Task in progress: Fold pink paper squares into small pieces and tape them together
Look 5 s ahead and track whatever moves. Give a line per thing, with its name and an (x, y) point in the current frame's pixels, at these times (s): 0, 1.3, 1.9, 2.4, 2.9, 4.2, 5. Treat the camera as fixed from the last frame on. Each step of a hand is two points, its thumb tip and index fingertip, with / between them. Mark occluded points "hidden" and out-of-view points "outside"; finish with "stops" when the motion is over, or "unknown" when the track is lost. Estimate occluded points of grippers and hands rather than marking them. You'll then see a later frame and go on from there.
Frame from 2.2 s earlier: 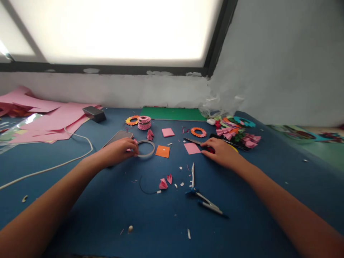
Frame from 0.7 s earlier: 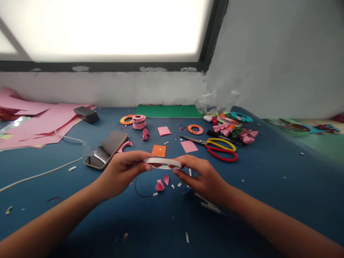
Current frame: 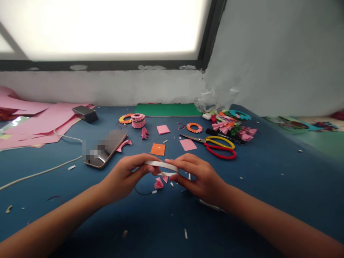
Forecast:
white tape roll: (162, 168) (164, 179) (163, 178) (164, 177) (138, 150) (142, 149) (147, 150)
red and yellow scissors: (209, 143) (209, 143) (209, 143) (209, 143) (208, 144) (198, 145) (189, 151)
left hand: (154, 165)/(161, 165) (158, 173)/(159, 185) (154, 170)/(157, 186) (158, 175)/(162, 164) (144, 150)/(133, 141) (144, 148)/(144, 138) (148, 156)/(149, 139)
right hand: (173, 178)/(165, 164) (174, 173)/(165, 162) (175, 172)/(166, 163) (175, 169)/(168, 163) (212, 139)/(215, 134) (200, 154)/(201, 138) (185, 165)/(192, 149)

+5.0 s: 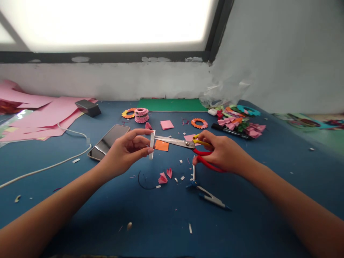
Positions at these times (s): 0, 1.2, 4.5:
white tape roll: (152, 144) (142, 144) (132, 146)
red and yellow scissors: (196, 146) (198, 142) (202, 144)
left hand: (153, 150)/(154, 133) (148, 155)/(152, 148) (164, 177)/(170, 150)
right hand: (191, 160)/(198, 144) (192, 149)/(201, 141) (224, 155)/(221, 147)

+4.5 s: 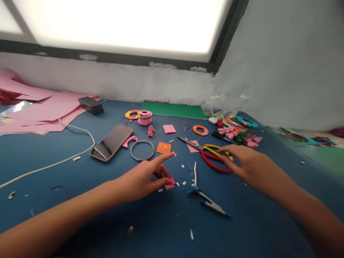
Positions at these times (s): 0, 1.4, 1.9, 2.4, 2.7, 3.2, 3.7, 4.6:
red and yellow scissors: (205, 151) (196, 168) (193, 169) (192, 170) (192, 170) (193, 171) (193, 171) (197, 166)
small piece of white tape: (175, 154) (161, 148) (158, 154) (157, 154) (158, 154) (158, 155) (158, 154) hidden
left hand: (170, 181)/(176, 155) (162, 151)/(162, 150) (163, 156)/(163, 153) (165, 156)/(164, 157) (166, 155)/(163, 155) (166, 157)/(164, 156) (165, 157)/(163, 156) (159, 156)/(164, 140)
right hand: (226, 163)/(224, 155) (191, 177)/(196, 165) (187, 175)/(194, 167) (186, 176)/(195, 170) (186, 177)/(197, 173) (185, 178)/(196, 175) (186, 176)/(196, 174) (191, 173)/(201, 162)

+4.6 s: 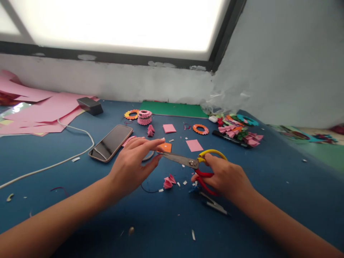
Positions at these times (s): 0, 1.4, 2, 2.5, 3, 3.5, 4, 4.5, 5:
red and yellow scissors: (198, 165) (211, 147) (215, 150) stops
folded pink paper piece: (167, 183) (167, 183) (167, 183) (168, 183) (170, 173) (172, 168) stops
small piece of white tape: hidden (206, 150) (174, 163) (167, 178) hidden hidden hidden hidden hidden
left hand: (159, 155)/(164, 140) (164, 158)/(167, 150) (163, 159)/(164, 149) (171, 190)/(167, 156) (171, 174)/(169, 154) (173, 167)/(171, 151) (174, 167)/(172, 153) (174, 169)/(173, 156) (176, 169)/(173, 157)
right hand: (191, 172)/(202, 161) (209, 151)/(205, 150) (178, 163)/(179, 166) (170, 181)/(171, 173) (172, 173)/(175, 165) (176, 169)/(178, 165) (179, 174)/(177, 174) (178, 174)/(176, 174) (176, 173)/(176, 174)

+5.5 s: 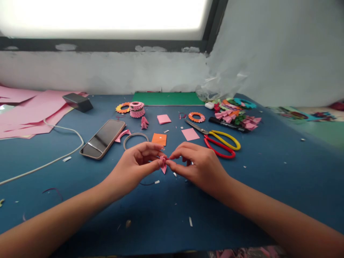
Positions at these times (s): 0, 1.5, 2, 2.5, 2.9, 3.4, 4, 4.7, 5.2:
left hand: (166, 160)/(164, 150) (170, 164)/(167, 153) (163, 157)/(160, 145) (165, 158)/(163, 149) (165, 159)/(163, 149) (166, 161)/(163, 153) (167, 163)/(165, 157) (166, 160)/(164, 154) (163, 155)/(161, 148)
right hand: (168, 163)/(171, 162) (170, 154)/(169, 157) (166, 159)/(168, 165) (170, 160)/(171, 166) (170, 164)/(173, 167) (170, 166)/(170, 167) (169, 166)/(170, 166) (169, 163)/(170, 164) (170, 158)/(166, 152)

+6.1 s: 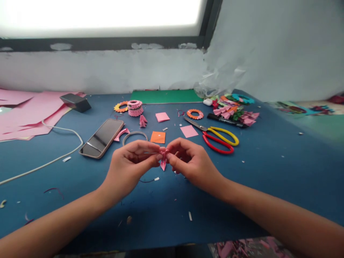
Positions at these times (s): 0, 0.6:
folded pink paper piece: (163, 153) (152, 148)
left hand: (162, 156)/(160, 150) (157, 150)/(156, 143)

